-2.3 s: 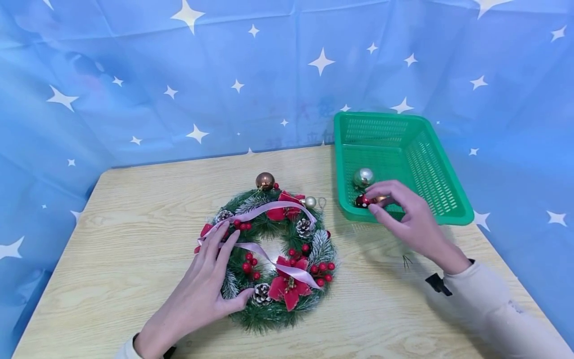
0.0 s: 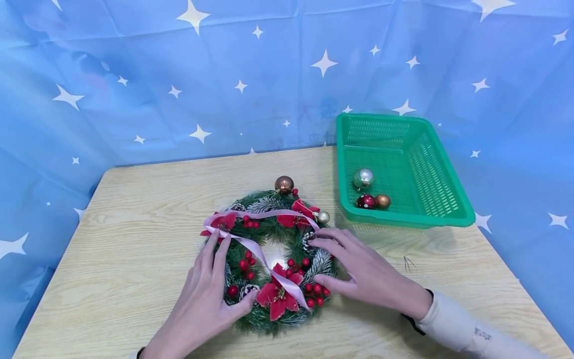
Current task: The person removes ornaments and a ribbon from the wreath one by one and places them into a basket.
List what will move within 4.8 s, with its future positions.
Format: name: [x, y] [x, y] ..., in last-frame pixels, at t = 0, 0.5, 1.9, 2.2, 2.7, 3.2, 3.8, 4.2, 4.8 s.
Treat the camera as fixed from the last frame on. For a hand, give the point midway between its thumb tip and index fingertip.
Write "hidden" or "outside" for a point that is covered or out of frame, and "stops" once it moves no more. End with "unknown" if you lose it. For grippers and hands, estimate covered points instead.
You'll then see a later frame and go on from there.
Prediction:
small pale gold ball ornament: [324, 217] [328, 221] hidden hidden [330, 247] [332, 245] [340, 229] [355, 210] [376, 190]
large shiny copper ball ornament: [284, 185] [294, 187] [302, 194] [304, 196] stops
pink satin ribbon: [211, 219] [214, 213] [218, 207] [219, 205] [223, 202] stops
left hand: [250, 262] [248, 257] [246, 260] [244, 260] [242, 257] stops
right hand: [318, 259] [319, 248] [307, 263] [308, 265] [328, 245] [336, 249] [342, 235] [359, 214] [382, 191]

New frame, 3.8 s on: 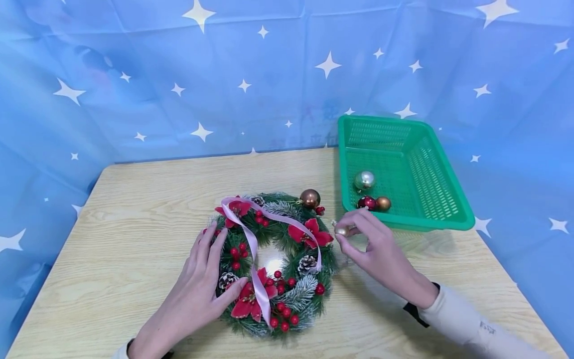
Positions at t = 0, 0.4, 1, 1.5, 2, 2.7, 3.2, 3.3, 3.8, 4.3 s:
small pale gold ball ornament: [343, 230] [357, 211] [378, 192] [392, 186] [393, 187] [395, 198] stops
right hand: [345, 236] [362, 215] [384, 194] [395, 187] [396, 190] [398, 202] [395, 205] [395, 203] [402, 186] [397, 189]

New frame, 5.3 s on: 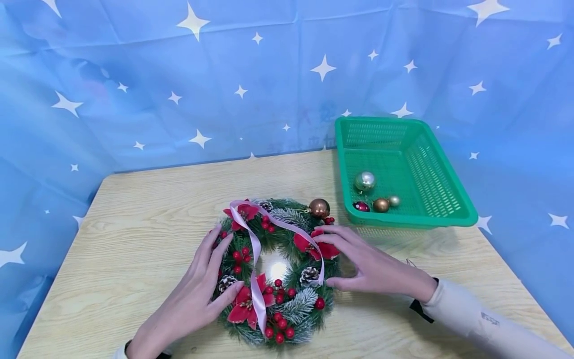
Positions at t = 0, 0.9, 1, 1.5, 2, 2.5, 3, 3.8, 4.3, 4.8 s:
large shiny copper ball ornament: [319, 208] [325, 217] [325, 217] [330, 220] [332, 222] [334, 228] [336, 231] [330, 212] [331, 220] [331, 229]
pink satin ribbon: [234, 203] [242, 199] [242, 198] [248, 196] [252, 195] [255, 193] [258, 192] [264, 188] stops
left hand: [243, 258] [247, 265] [249, 267] [248, 266] [246, 262] [250, 271] [255, 274] [251, 270] stops
right hand: [326, 261] [318, 270] [319, 270] [322, 271] [319, 271] [315, 274] [317, 272] [339, 236] [329, 229] [334, 232]

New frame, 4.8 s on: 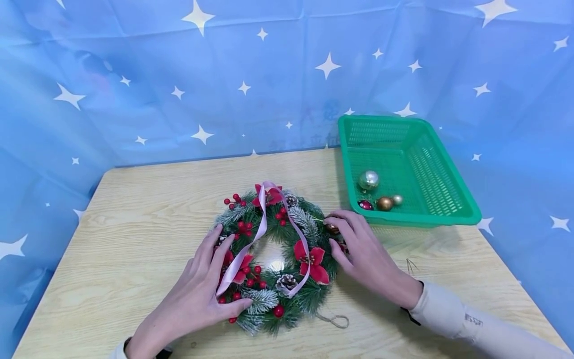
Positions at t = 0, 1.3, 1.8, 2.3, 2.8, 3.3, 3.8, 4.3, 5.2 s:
large shiny copper ball ornament: [333, 227] [337, 208] [351, 200] [373, 187] [394, 182] [398, 190] [402, 199] [402, 204] [396, 206]
right hand: [336, 231] [341, 210] [357, 202] [378, 189] [398, 184] [401, 191] [403, 199] [404, 205] [403, 204]

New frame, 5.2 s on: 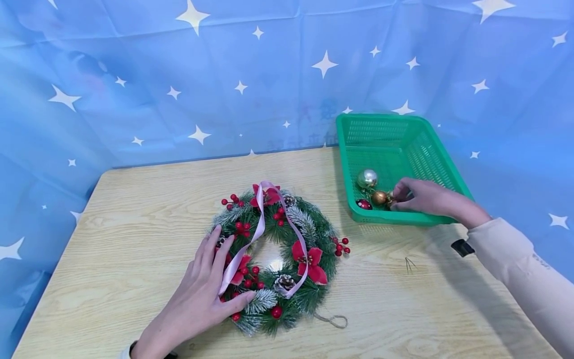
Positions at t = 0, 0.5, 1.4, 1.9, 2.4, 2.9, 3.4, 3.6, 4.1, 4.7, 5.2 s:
pink satin ribbon: [265, 183] [265, 183] [265, 183] [270, 184] [273, 184] [277, 186] [287, 188] [288, 189] [297, 191] [302, 193] [307, 200]
right hand: [401, 203] [396, 185] [361, 211] [335, 238] [320, 242] [319, 247] [319, 257] [319, 257] [324, 241] [319, 242] [317, 252]

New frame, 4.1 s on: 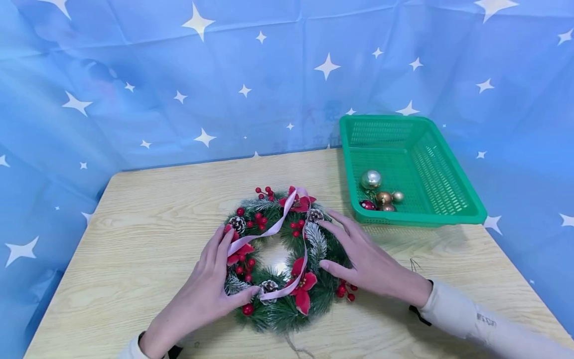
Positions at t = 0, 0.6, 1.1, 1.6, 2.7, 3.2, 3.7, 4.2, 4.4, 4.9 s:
pink satin ribbon: [300, 191] [305, 194] [311, 201] [315, 204] [321, 211] [332, 220] [343, 212] [355, 200] [364, 193] [389, 177]
right hand: [327, 241] [322, 242] [320, 252] [325, 254] [330, 224] [339, 225] [351, 211] [364, 202] [372, 195] [398, 178]

